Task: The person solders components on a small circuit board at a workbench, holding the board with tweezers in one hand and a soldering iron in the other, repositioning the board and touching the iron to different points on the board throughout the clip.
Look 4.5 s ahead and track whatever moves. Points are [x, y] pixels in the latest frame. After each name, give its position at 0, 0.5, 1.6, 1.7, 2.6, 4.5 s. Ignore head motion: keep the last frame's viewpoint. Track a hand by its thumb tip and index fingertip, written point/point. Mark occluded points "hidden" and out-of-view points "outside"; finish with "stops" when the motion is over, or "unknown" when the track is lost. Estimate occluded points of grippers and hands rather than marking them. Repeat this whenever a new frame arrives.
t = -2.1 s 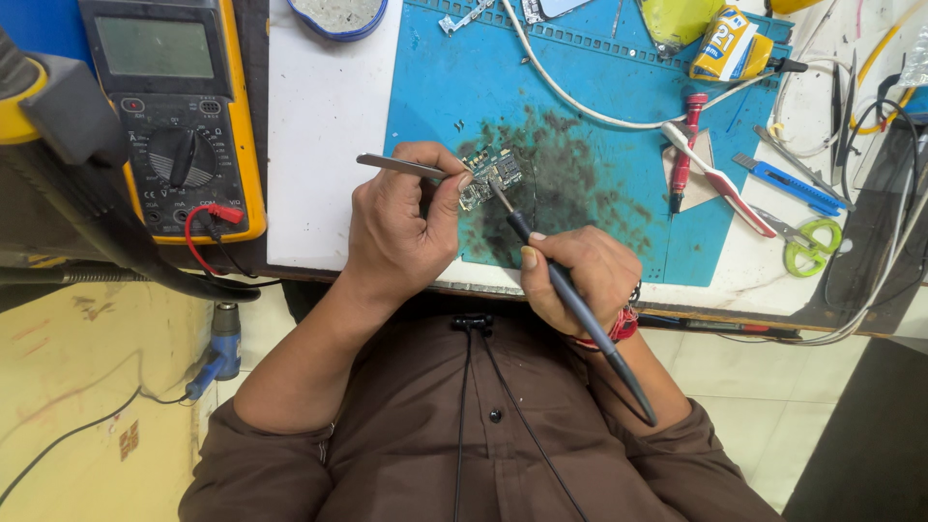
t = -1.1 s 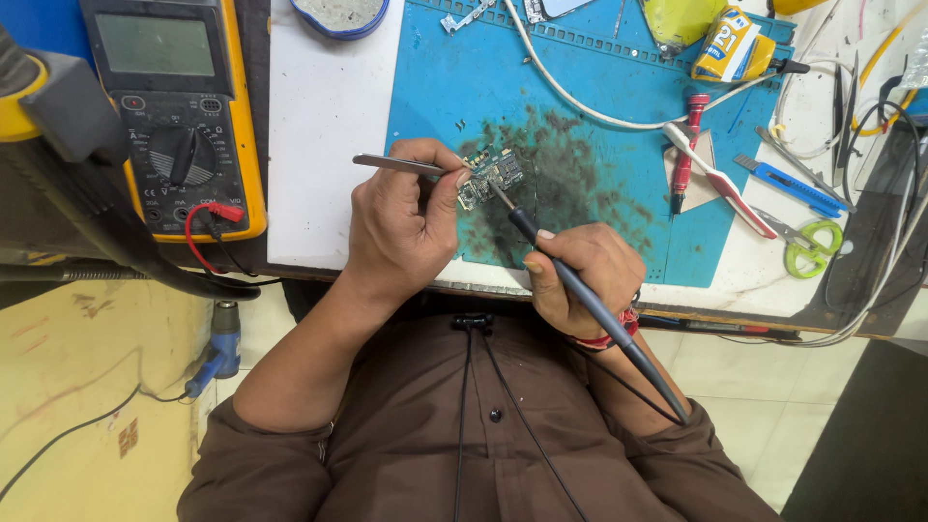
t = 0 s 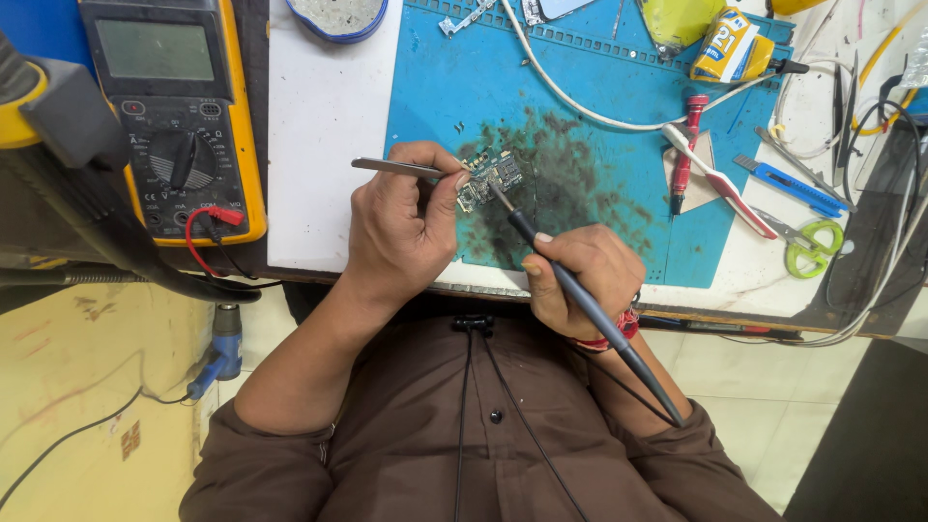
grey soldering iron: [570, 286] [567, 287] [570, 287] [571, 289] [590, 278] [546, 217]
right hand: [522, 253]/[546, 244] [522, 254]/[543, 247] [530, 250]/[546, 244] [531, 251]/[546, 244] [558, 247]/[571, 235] [513, 214]/[532, 175]

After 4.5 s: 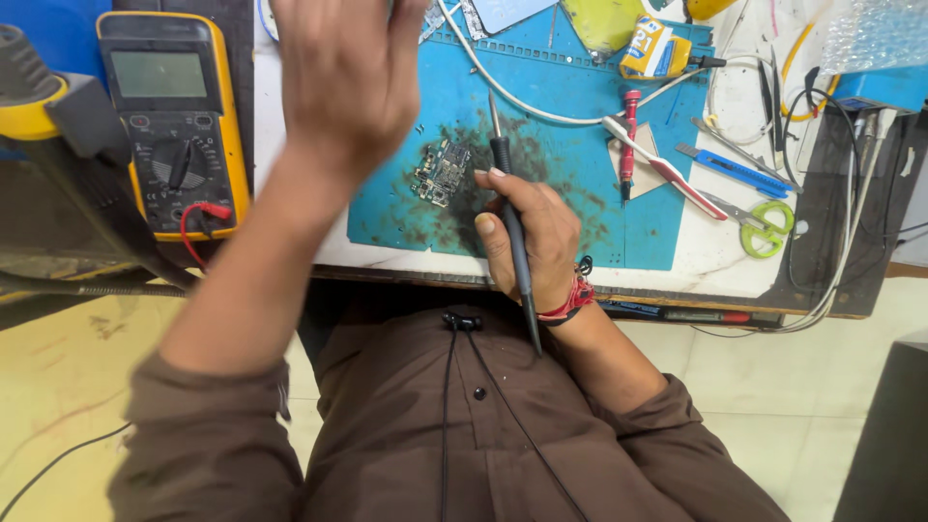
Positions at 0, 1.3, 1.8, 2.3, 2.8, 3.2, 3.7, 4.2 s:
grey soldering iron: [510, 210] [506, 200] [545, 220] [556, 252] stops
metal tweezers: hidden hidden [341, 195] [386, 182] stops
right hand: [481, 210]/[493, 172] [468, 210]/[492, 155] [517, 203]/[525, 179] [523, 226]/[532, 227] stops

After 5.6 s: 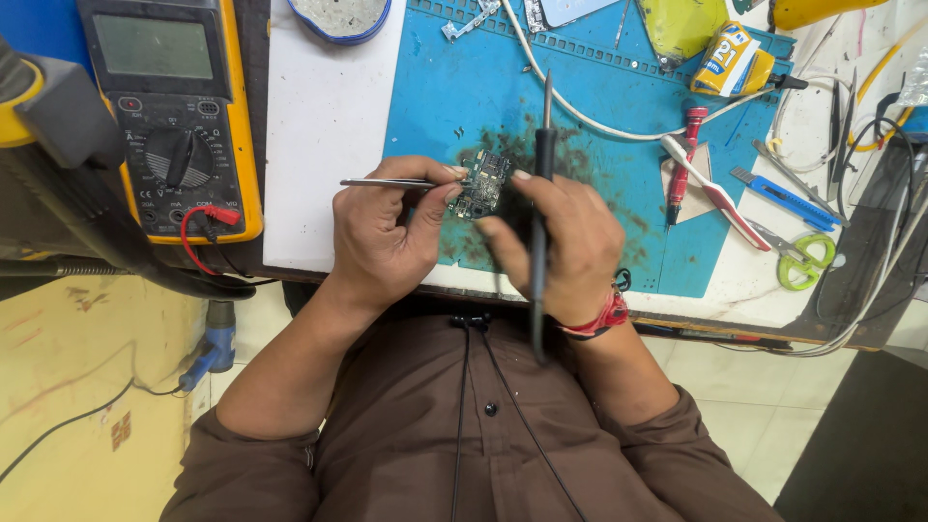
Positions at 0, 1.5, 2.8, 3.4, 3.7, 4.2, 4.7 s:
grey soldering iron: [541, 210] [519, 200] [581, 263] stops
left hand: [455, 183]/[448, 174] [445, 170]/[437, 156] [457, 179]/[450, 169] stops
right hand: [494, 216]/[523, 180] [484, 219]/[499, 171] [554, 234]/[561, 233] [553, 233]/[559, 234] [552, 232]/[558, 232] [551, 232]/[558, 232] [550, 239]/[560, 232]

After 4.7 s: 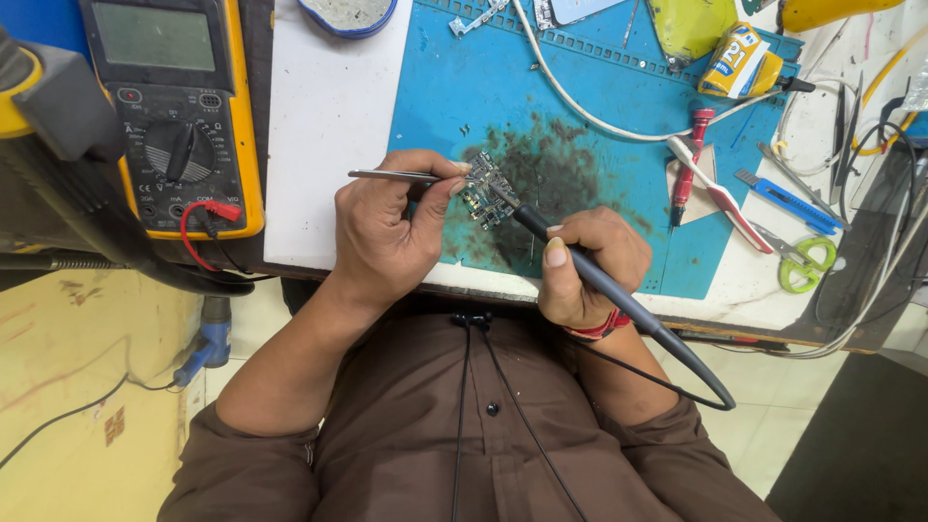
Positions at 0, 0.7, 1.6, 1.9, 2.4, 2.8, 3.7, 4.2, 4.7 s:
grey soldering iron: [583, 264] [584, 265] [583, 264] [584, 265] [586, 264] [526, 225] [564, 213] [589, 247] [582, 251]
metal tweezers: [406, 177] [406, 177] [407, 176] [406, 176] [406, 171] [285, 108] outside [385, 171] [412, 175]
left hand: [460, 177]/[453, 169] [461, 175]/[454, 168] [460, 177]/[454, 165] [461, 177]/[455, 167] [457, 172]/[451, 165] [350, 86]/[340, 67] outside [444, 166]/[434, 159] [464, 173]/[458, 166]
right hand: [553, 238]/[563, 232] [552, 238]/[561, 235] [551, 236]/[561, 233] [554, 237]/[565, 234] [559, 233]/[567, 230] [502, 203]/[511, 176] [532, 200]/[573, 167] [565, 217]/[564, 208] [559, 227]/[563, 227]

